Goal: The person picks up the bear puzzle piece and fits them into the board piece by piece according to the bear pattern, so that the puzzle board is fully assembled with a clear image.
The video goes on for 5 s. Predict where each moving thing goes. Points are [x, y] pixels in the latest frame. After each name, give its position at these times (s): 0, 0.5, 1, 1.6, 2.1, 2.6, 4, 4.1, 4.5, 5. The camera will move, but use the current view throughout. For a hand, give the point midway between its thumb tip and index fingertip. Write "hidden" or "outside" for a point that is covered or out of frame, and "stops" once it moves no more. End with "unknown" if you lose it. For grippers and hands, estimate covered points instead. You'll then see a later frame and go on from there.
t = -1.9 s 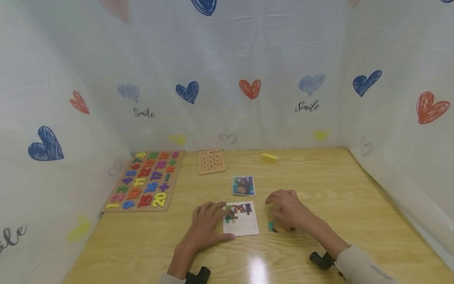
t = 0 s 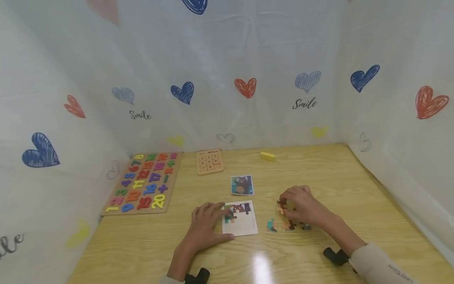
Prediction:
brown and orange bear-chest puzzle piece: [282, 207] [276, 207] [269, 209] [259, 209] [251, 211] [248, 212] [235, 216] stops
right hand: [281, 211] [275, 211] [267, 213] [257, 213] [249, 216] [245, 217] [235, 219] stops

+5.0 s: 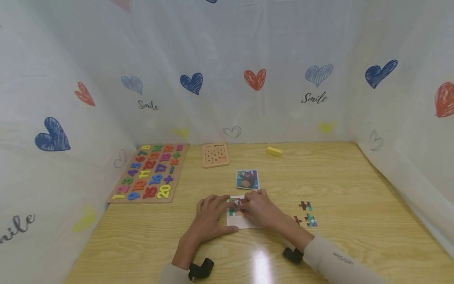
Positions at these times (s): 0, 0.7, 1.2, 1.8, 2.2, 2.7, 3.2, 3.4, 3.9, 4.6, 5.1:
dark brown and teal edge puzzle piece: [305, 206] [305, 206] [305, 206] [306, 206] [305, 204] [300, 198] [295, 198] [292, 197] [284, 200] [272, 203] [267, 204]
right hand: [239, 214] [265, 201] [303, 203] [308, 207] [309, 207] [303, 202] [297, 201] [295, 201] [286, 202] [273, 206] [269, 207]

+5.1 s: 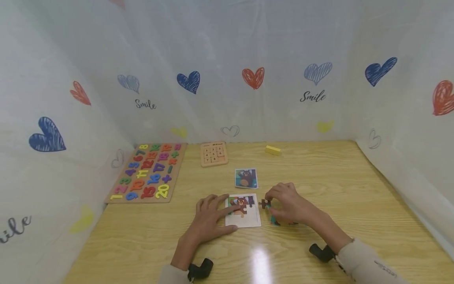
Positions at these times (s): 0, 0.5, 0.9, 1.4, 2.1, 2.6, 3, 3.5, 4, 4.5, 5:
dark brown and teal edge puzzle piece: [265, 204] [262, 203] [258, 204] [255, 204] [253, 207] stops
right hand: [267, 207] [263, 207] [259, 208] [256, 209] [253, 210] stops

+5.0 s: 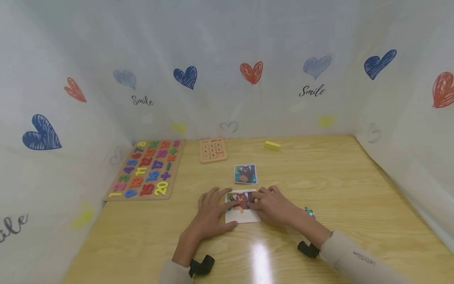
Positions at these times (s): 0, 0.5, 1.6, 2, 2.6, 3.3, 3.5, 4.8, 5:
teal corner puzzle piece: [275, 217] [275, 217] [272, 214] [268, 210] [256, 207] [247, 207] [245, 208] [235, 210] [233, 210]
right hand: [251, 209] [272, 203] [275, 218] [270, 215] [258, 212] [249, 211] [246, 212] [237, 214] [236, 215]

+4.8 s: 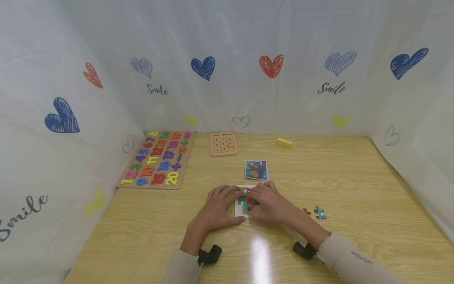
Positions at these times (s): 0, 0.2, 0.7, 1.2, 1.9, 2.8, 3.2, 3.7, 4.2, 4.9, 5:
right hand: [248, 210] [247, 210] [243, 209] [241, 210] [240, 212] [274, 205] [291, 206] [300, 212] [303, 215] [300, 212] [299, 211]

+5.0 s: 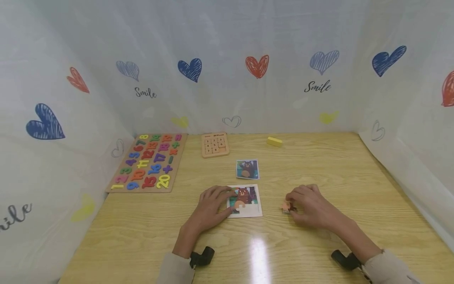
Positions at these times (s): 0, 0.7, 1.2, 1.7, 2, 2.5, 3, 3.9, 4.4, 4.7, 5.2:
orange and brown bear-belly puzzle piece: [288, 207] [279, 205] [274, 204] [269, 203] [266, 204] [262, 204] [257, 204] [246, 206] [242, 206] stops
right hand: [289, 209] [280, 207] [274, 207] [269, 207] [267, 207] [262, 207] [256, 207] [246, 208] [243, 209] [240, 208] [240, 213]

